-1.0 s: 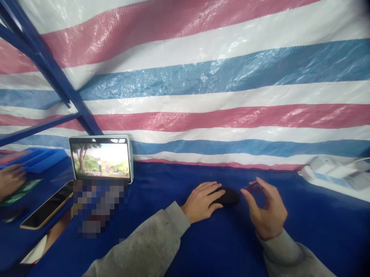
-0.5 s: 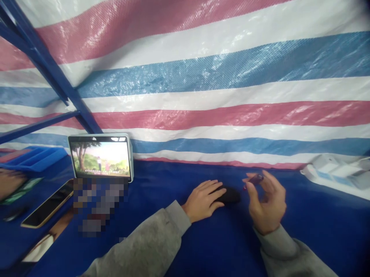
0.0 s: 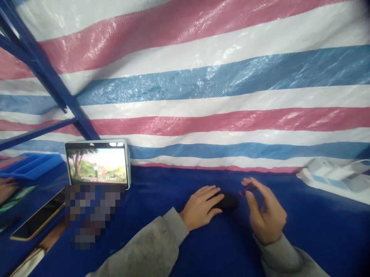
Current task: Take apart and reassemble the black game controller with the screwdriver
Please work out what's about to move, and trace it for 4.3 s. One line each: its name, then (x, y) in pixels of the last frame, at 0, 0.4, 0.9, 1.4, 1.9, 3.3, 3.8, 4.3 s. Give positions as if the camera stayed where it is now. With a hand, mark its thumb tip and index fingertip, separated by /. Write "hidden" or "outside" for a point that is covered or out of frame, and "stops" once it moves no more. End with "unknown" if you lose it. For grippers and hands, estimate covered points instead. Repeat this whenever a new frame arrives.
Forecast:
right hand: (248, 192)/(250, 179) (246, 192)/(252, 176) (246, 191)/(255, 178) (250, 195)/(259, 179) (249, 194)/(259, 179) (248, 192)/(254, 179) (249, 192)/(261, 177) (248, 192)/(256, 174)

